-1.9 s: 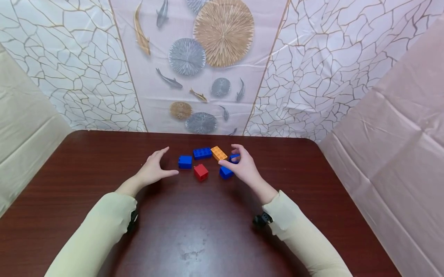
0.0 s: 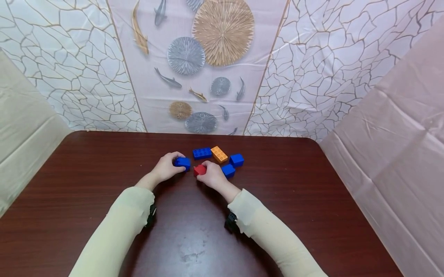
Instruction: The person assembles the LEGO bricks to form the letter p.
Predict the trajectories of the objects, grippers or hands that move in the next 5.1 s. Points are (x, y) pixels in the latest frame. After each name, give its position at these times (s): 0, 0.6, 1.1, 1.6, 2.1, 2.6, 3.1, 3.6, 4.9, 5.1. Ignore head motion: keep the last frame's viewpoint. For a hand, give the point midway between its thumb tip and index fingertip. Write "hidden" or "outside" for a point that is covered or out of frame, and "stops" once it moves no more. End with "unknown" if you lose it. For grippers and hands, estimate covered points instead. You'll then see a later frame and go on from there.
small blue square brick: (183, 163) (177, 167) (182, 175) (190, 181) (199, 191) (204, 196) stops
red square brick: (200, 170) (201, 170) (205, 168) (211, 165) (217, 165) (221, 166) (222, 169) (225, 172) (212, 179) (210, 181)
left hand: (190, 163) (187, 167) (190, 174) (198, 181) (208, 190) (212, 197) (212, 198) (209, 198) stops
right hand: (204, 170) (205, 170) (210, 166) (216, 163) (221, 163) (225, 163) (227, 167) (229, 172) (218, 178) (216, 179)

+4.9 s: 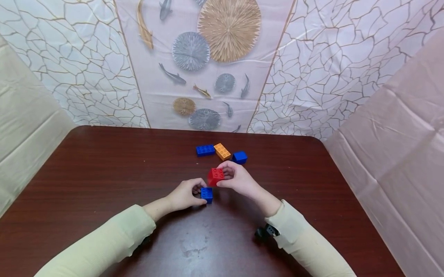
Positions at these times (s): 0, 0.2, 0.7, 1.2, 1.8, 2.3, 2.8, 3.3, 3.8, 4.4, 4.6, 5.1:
red square brick: (216, 177) (214, 178) (210, 184) (208, 187) stops
right hand: (222, 176) (220, 177) (215, 183) (213, 186) (212, 187) (213, 188) (207, 187) (205, 187) (211, 187) (211, 188) (211, 188) (219, 182)

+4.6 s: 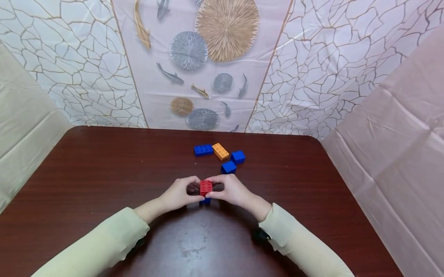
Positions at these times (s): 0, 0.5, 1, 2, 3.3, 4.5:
long orange brick: (221, 152) (221, 152) (221, 152) (220, 150) (221, 147) (215, 163)
right hand: (209, 188) (218, 182) (229, 151) (225, 152) (228, 146) (221, 161)

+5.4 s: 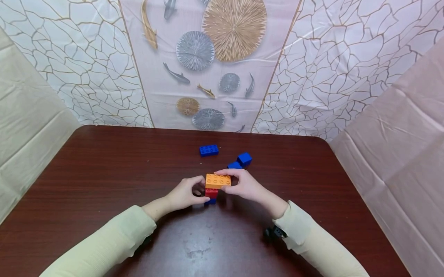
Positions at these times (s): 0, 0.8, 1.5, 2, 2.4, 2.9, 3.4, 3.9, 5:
right hand: (223, 180) (219, 183) (215, 183) (212, 183) (216, 183) (220, 184) (217, 185) (211, 185) (222, 186)

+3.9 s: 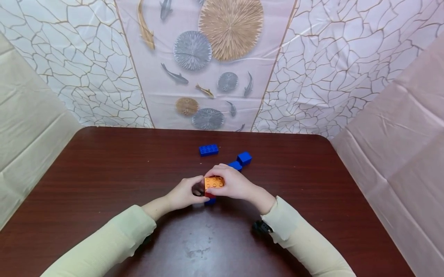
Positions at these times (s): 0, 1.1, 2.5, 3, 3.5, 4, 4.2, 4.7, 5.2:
small blue square brick: (236, 165) (236, 165) (233, 170) (234, 169) (236, 165) (236, 163) (234, 162) (229, 162) (220, 164)
right hand: (210, 185) (222, 186) (237, 168) (237, 169) (237, 164) (237, 162) (236, 162) (231, 162) (222, 164)

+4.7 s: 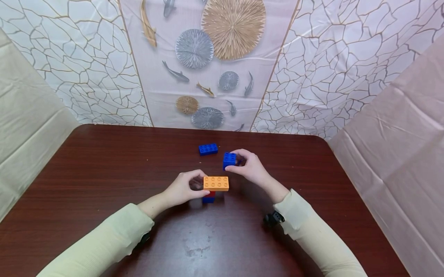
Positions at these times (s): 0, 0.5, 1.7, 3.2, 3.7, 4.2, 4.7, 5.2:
small blue square brick: (230, 161) (221, 163) (211, 175) stops
right hand: (232, 161) (223, 163) (213, 175) (214, 174) (217, 176) (218, 176) (227, 169) (250, 151)

